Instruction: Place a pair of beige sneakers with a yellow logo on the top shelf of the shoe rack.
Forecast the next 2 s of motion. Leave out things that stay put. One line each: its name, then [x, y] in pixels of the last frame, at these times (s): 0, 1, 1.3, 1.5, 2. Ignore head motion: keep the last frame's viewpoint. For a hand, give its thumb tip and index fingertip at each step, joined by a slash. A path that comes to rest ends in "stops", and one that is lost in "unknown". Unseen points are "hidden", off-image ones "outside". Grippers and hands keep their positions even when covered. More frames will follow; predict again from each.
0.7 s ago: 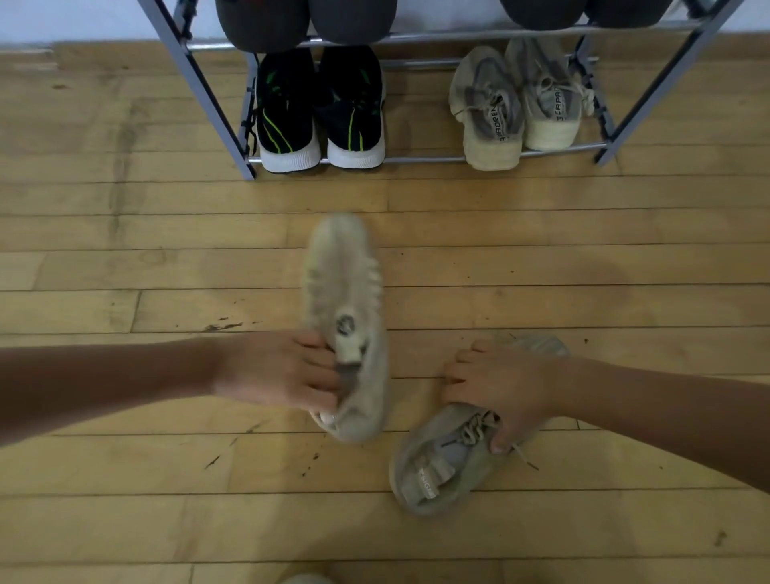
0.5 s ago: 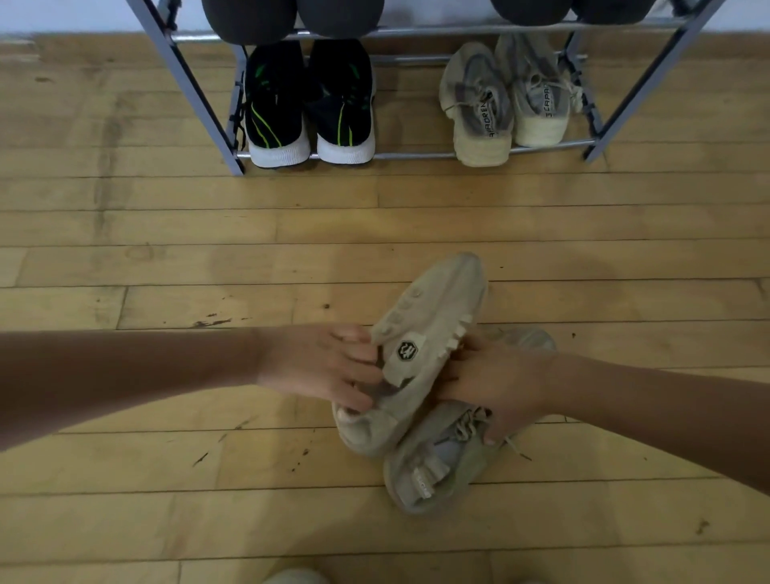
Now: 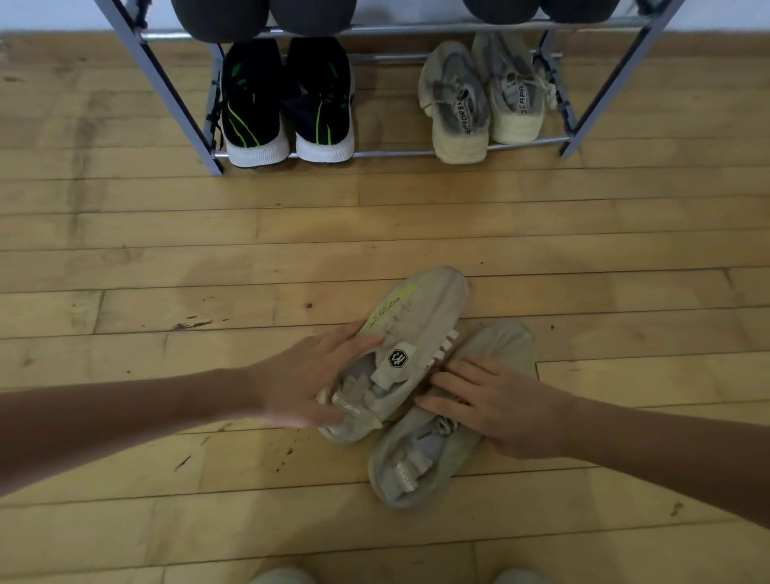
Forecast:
beige sneaker with yellow logo and black tongue badge: [395, 352] [394, 346] [402, 349] [405, 355] [444, 187]
beige laced sneaker with yellow logo: [452, 415] [460, 370] [468, 368] [475, 364] [553, 199]
left hand: [345, 419]/[382, 333] [396, 375]/[391, 315] [405, 376]/[405, 313] [408, 399]/[404, 318] [437, 259]/[438, 131]
right hand: [508, 465]/[427, 400] [460, 413]/[473, 331] [461, 404]/[481, 332] [471, 398]/[479, 321] [542, 261]/[569, 139]

